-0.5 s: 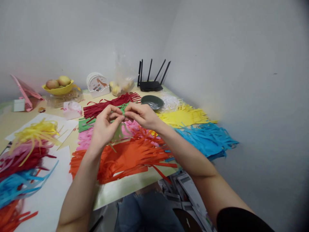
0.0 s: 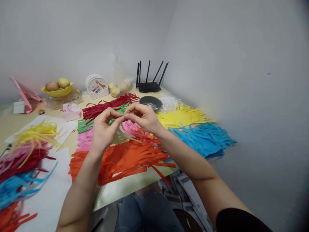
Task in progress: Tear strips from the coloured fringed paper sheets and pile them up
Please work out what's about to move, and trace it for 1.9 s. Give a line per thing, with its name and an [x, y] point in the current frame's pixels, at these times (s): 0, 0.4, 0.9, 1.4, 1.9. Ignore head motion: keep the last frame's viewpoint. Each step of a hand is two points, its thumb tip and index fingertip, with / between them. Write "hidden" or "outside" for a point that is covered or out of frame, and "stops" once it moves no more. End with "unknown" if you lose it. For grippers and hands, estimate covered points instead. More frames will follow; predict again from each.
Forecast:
thin green fringed paper sheet: [119, 131] [120, 137] [105, 146] [28, 133] [37, 130]
left hand: [125, 117]/[121, 119] [128, 119]/[124, 115] [106, 126]/[103, 126] [46, 130]/[49, 129] [113, 120]/[115, 119]
right hand: [124, 115]/[125, 116] [123, 114]/[124, 117] [112, 116]/[115, 119] [122, 117]/[120, 117] [125, 117]/[124, 118]

